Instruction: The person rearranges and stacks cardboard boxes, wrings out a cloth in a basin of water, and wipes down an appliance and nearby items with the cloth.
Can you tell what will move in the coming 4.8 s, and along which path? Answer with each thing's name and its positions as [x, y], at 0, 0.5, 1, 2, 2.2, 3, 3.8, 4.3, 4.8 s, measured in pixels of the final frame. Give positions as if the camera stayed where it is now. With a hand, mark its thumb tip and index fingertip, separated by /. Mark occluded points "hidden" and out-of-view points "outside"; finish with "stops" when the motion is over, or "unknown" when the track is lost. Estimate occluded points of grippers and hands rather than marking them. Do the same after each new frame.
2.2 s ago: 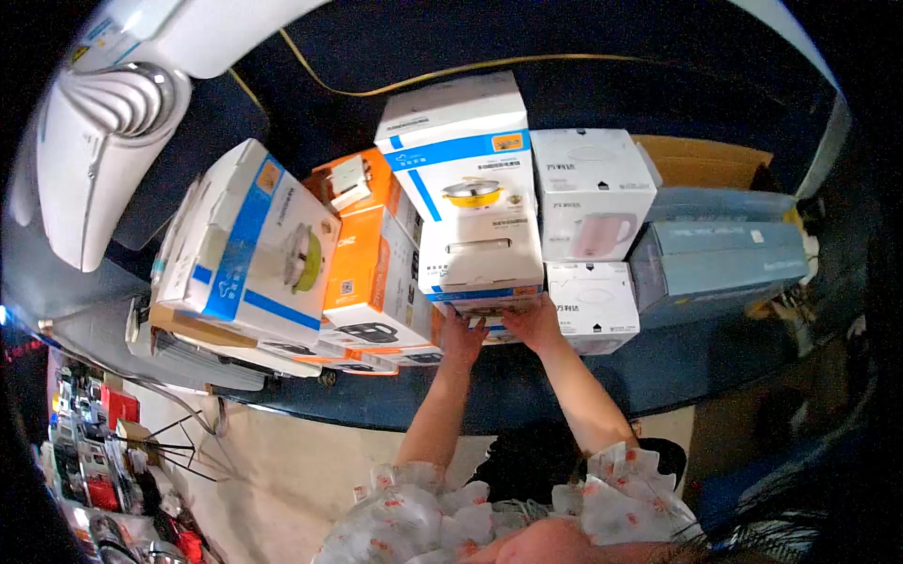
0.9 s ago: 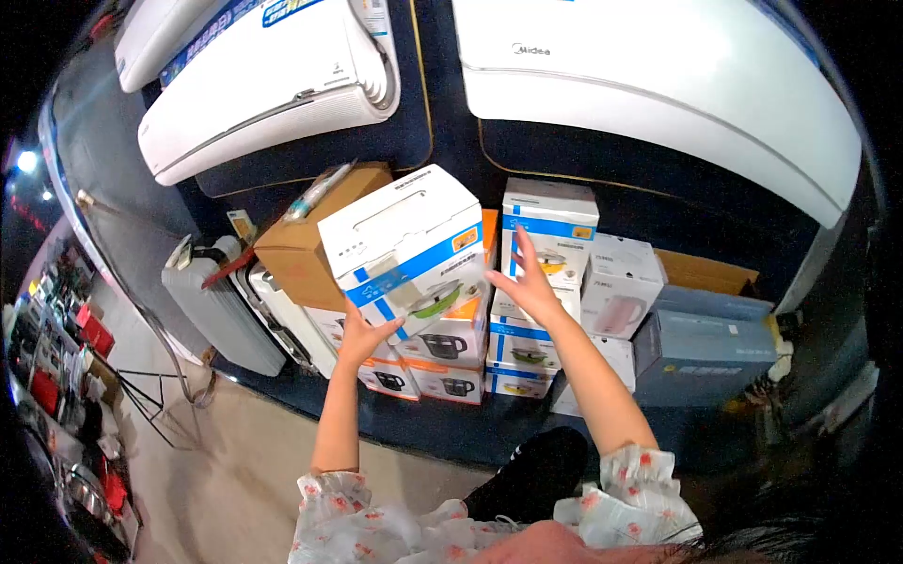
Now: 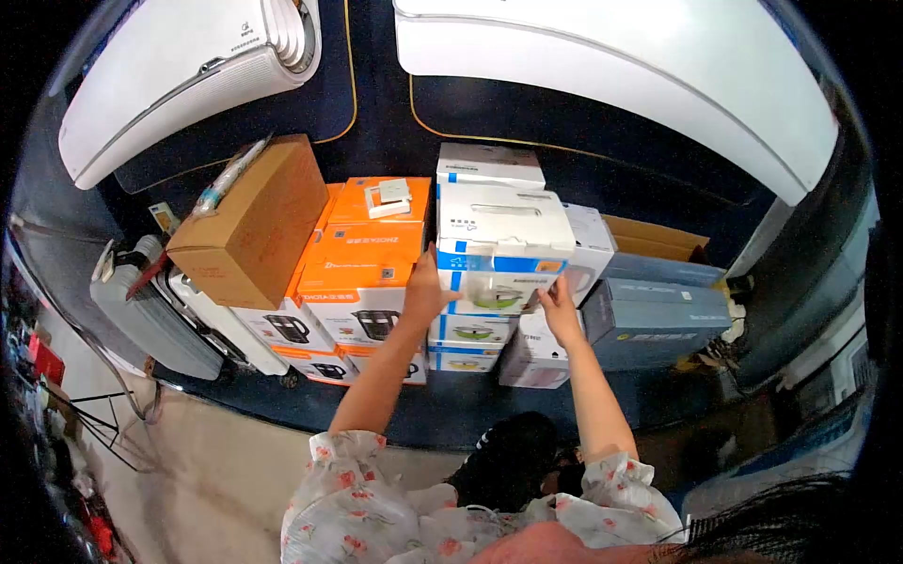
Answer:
white and blue cooker box with green pot picture: [501, 251] [486, 245] [471, 248] stops
white and blue cooker box: [473, 331] [473, 331] [486, 319] [486, 317] [485, 317] [478, 331] stops
white kettle box: [536, 352] [536, 352] [536, 352] [536, 352] [536, 352] [536, 352] [549, 337] [540, 339] [546, 346]
left hand: [457, 290]/[432, 239] [451, 282]/[428, 257] [458, 317]/[427, 296] [454, 338]/[442, 324] [454, 342]/[443, 328] [459, 350]/[452, 333] [539, 375]/[545, 352] [522, 373]/[532, 347] [414, 489]/[412, 474]
right hand: [541, 291]/[555, 266] [521, 287]/[544, 256] [522, 306]/[540, 297] [489, 343]/[502, 333] [491, 343]/[502, 331] [484, 354]/[495, 341] [585, 347]/[592, 345] [567, 367]/[566, 362] [602, 485]/[604, 479]

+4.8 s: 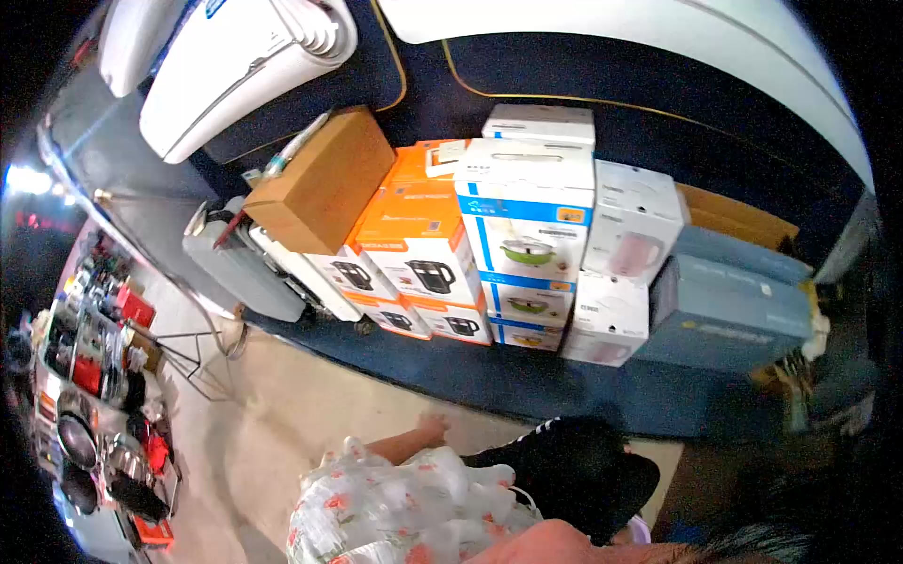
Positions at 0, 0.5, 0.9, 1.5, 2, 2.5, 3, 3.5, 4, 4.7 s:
closed grey-blue wok box: [731, 319] [731, 319] [731, 319] [731, 319] [731, 319] [729, 320] [746, 339] [721, 385] [729, 396] [708, 380]
left hand: [443, 444]/[447, 430] [426, 454]/[425, 449] [483, 455]/[480, 451] [514, 443]/[510, 439] [694, 326]/[715, 276] [702, 279]/[691, 248] [706, 330]/[704, 298] [688, 371]/[696, 368] [690, 368]/[698, 368] [650, 349]/[661, 357]
right hand: [632, 490]/[637, 485] [568, 554]/[572, 551] outside [580, 552]/[580, 549] [577, 547]/[576, 542] [632, 527]/[627, 526] [738, 377]/[736, 383] [737, 414]/[724, 409] [732, 421]/[732, 421] [699, 412]/[716, 406]

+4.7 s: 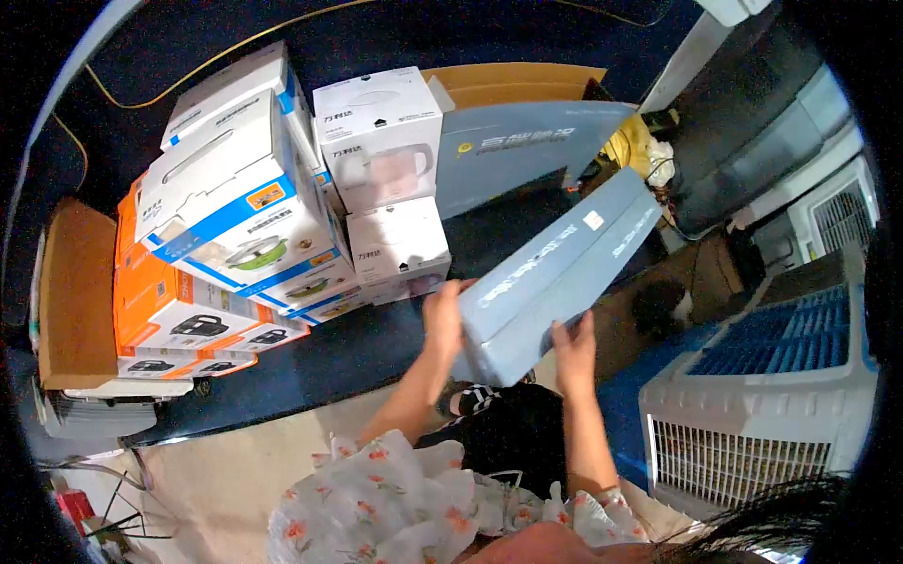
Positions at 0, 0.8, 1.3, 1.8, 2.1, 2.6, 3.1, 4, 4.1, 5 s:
closed grey-blue wok box: [550, 279] [487, 291] [408, 330] [291, 369] [257, 388] [285, 385] [234, 395] stops
open grey-blue wok box: [522, 144] [522, 144] [522, 144] [522, 144] [522, 144] [522, 144] [565, 146] [547, 149] stops
left hand: [457, 283]/[476, 282] [371, 324]/[335, 312] [241, 344]/[236, 337] [179, 370]/[165, 368] [220, 351]/[208, 342] [215, 344]/[206, 329] [516, 146]/[522, 116] [499, 128]/[493, 116] [499, 130]/[494, 117] [474, 129]/[470, 106]
right hand: [556, 324]/[575, 304] [617, 226]/[626, 229] [537, 300]/[554, 300] [417, 364]/[418, 339] [415, 363]/[420, 328] [388, 362]/[387, 328] [461, 323]/[449, 315] [491, 317]/[474, 310] [491, 319]/[474, 313] [474, 310]/[460, 305]

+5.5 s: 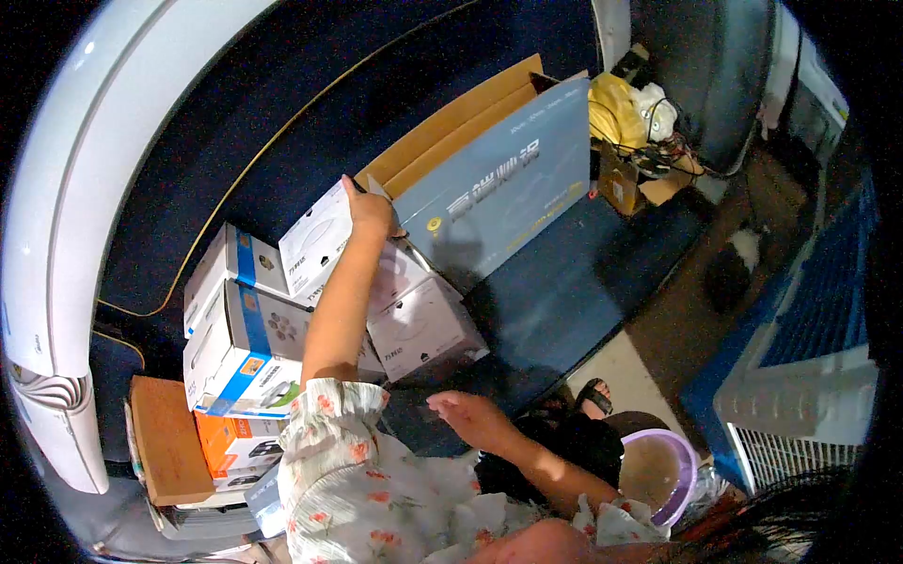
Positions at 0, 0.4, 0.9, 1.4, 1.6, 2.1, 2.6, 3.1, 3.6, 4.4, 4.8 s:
open grey-blue wok box: [490, 180] [489, 177] [500, 187] [506, 189] [532, 214] [562, 219] [573, 304] [616, 328] [632, 402] [610, 401] [593, 392]
left hand: [392, 223]/[374, 204] [403, 209]/[392, 223] [410, 241]/[412, 230] [390, 231]/[395, 234] [388, 220]/[390, 224] [467, 242]/[462, 246] [469, 338]/[460, 339] [519, 352]/[509, 354] [478, 458]/[466, 456] [494, 553]/[481, 528] [438, 555]/[439, 550]
right hand: [441, 408]/[432, 401] [436, 410]/[428, 404] [441, 389]/[437, 376] [468, 251]/[463, 251] [509, 302]/[502, 298] [537, 315]/[532, 311] [559, 428]/[544, 422] [573, 465]/[555, 458] [693, 462]/[735, 428] [700, 448]/[681, 444] [772, 437]/[749, 433]

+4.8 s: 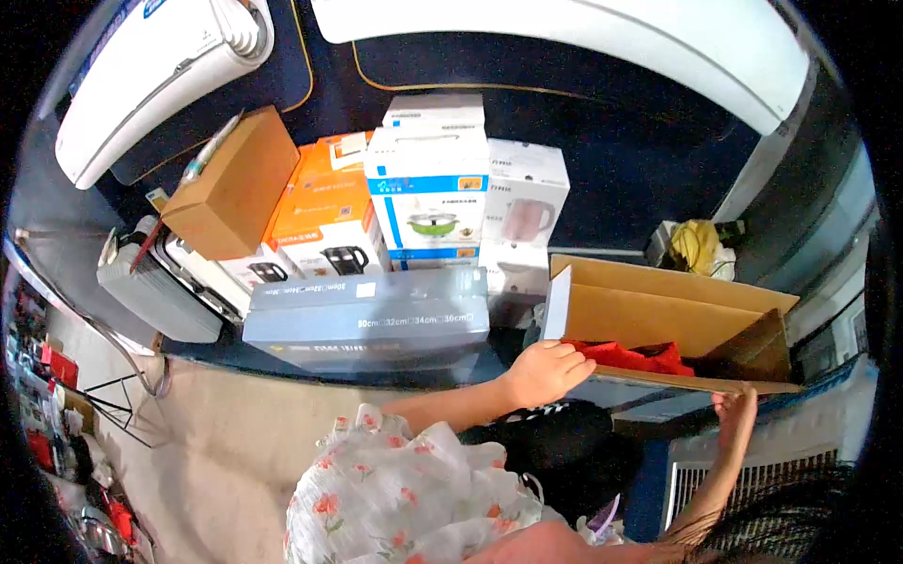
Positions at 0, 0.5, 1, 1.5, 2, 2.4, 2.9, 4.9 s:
open grey-blue wok box: [663, 338] [717, 267] [483, 180] [439, 176] [366, 220] [385, 214] [333, 209] [333, 179]
left hand: [574, 377]/[588, 365] [738, 224]/[735, 196] [166, 137]/[148, 103] [96, 157]/[67, 130] [79, 233]/[66, 217] [161, 244]/[93, 256] [201, 277]/[172, 277] [399, 296]/[349, 278]
right hand: [750, 382]/[735, 386] [870, 322]/[863, 296] [817, 192]/[747, 141] [818, 159]/[761, 123] [542, 103]/[454, 126] [571, 253]/[628, 192] [498, 320]/[533, 278] [573, 497]/[573, 496]

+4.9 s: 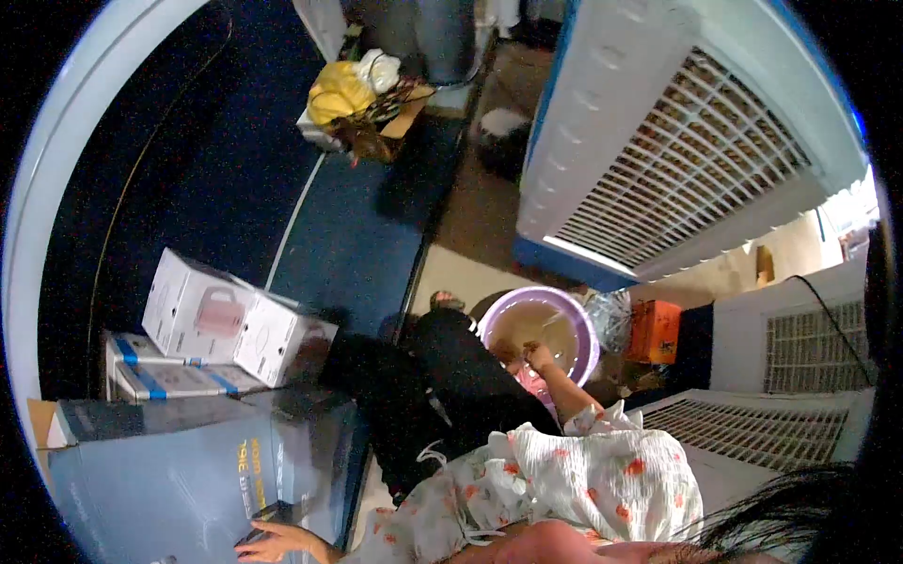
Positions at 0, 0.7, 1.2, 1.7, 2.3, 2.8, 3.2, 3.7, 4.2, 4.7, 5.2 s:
open grey-blue wok box: [169, 479] [179, 521] stops
pink cloth: [528, 378] [528, 378] [524, 379] [515, 367] [508, 351] [522, 329] [511, 337] [514, 340] [545, 332] [556, 334] [552, 341]
left hand: [250, 521]/[235, 551] [276, 476]/[243, 489] [402, 293]/[395, 266] [430, 261]/[427, 243] [441, 261]/[438, 249] [439, 261]/[438, 249] [442, 259]/[442, 251] [489, 276]/[488, 264] [561, 316]/[571, 326] [565, 325]/[574, 334] [573, 342]/[567, 337]
right hand: [527, 352]/[527, 348] [542, 359]/[541, 357] [518, 378]/[524, 367] [519, 372]/[526, 365] [511, 351]/[520, 343] [520, 363]/[529, 343] [541, 348]/[549, 346] [536, 360]/[534, 352] [567, 327]/[560, 321] [582, 322]/[575, 318] [568, 329]/[554, 330]

